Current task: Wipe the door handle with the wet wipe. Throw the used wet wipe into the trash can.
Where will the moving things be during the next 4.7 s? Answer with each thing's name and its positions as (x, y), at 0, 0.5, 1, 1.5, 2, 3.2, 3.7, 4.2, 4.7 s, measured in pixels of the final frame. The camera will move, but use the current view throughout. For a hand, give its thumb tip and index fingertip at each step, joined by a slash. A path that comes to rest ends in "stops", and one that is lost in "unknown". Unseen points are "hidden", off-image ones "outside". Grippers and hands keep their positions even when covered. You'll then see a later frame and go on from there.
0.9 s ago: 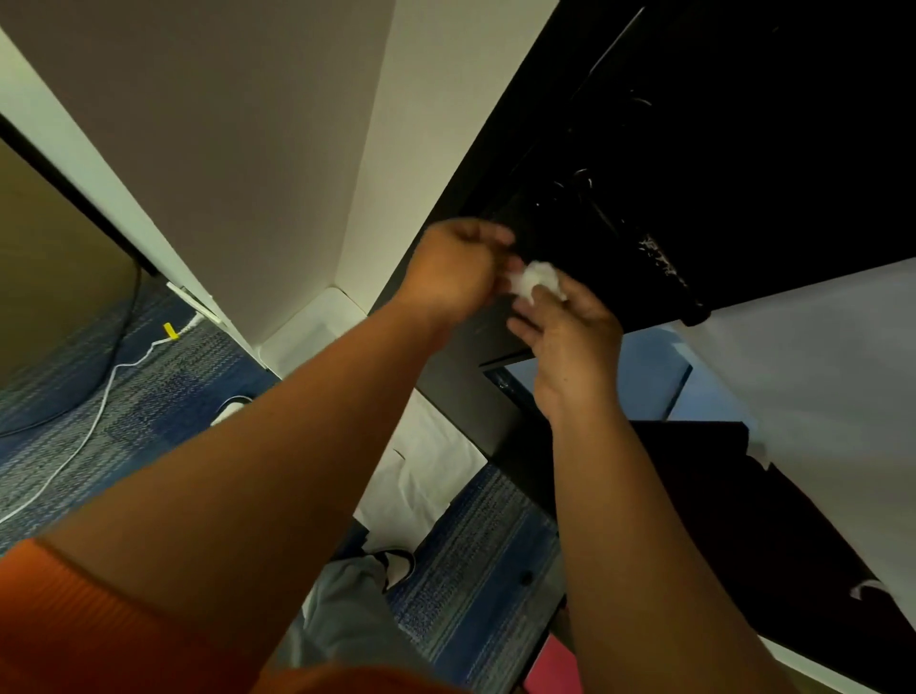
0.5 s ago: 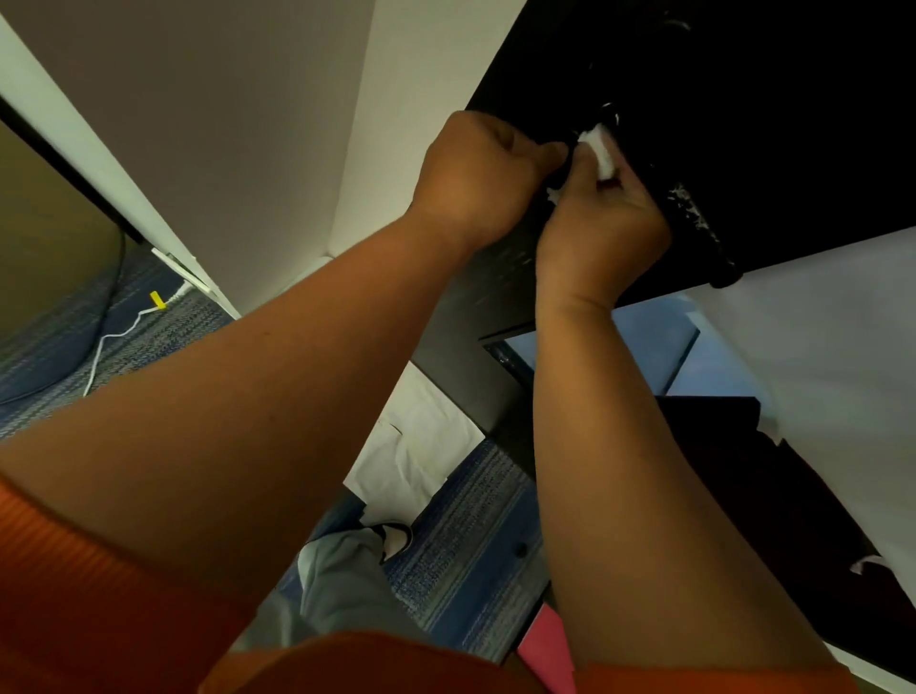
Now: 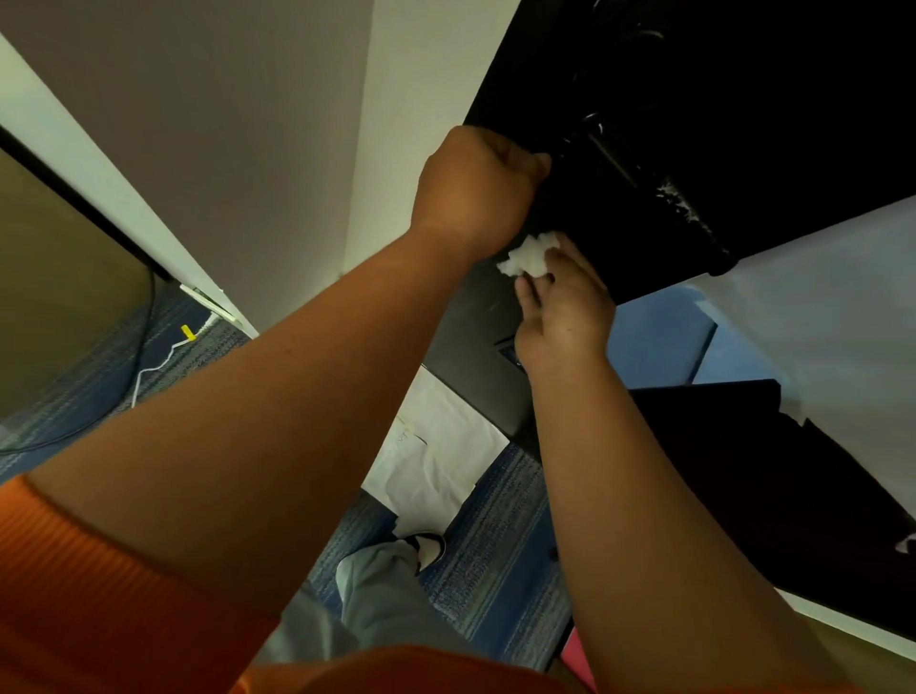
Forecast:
crumpled white wet wipe: (530, 256) (553, 205) (554, 148) (566, 150) (558, 202) (552, 145) (443, 176) (419, 310) (336, 364)
left hand: (540, 155)/(533, 190) (535, 170)/(534, 185) (515, 158)/(532, 174) (559, 154)/(551, 172) (538, 158)/(548, 160) (535, 156)/(537, 127) (446, 179)/(437, 176) (405, 312)/(412, 308) (329, 348)/(337, 345)
right hand: (546, 260)/(550, 235) (565, 196)/(554, 185) (561, 174)/(561, 148) (569, 180)/(571, 153) (564, 197)/(555, 188) (573, 246)/(567, 220) (567, 264)/(561, 243) (416, 311)/(420, 290) (345, 356)/(348, 355)

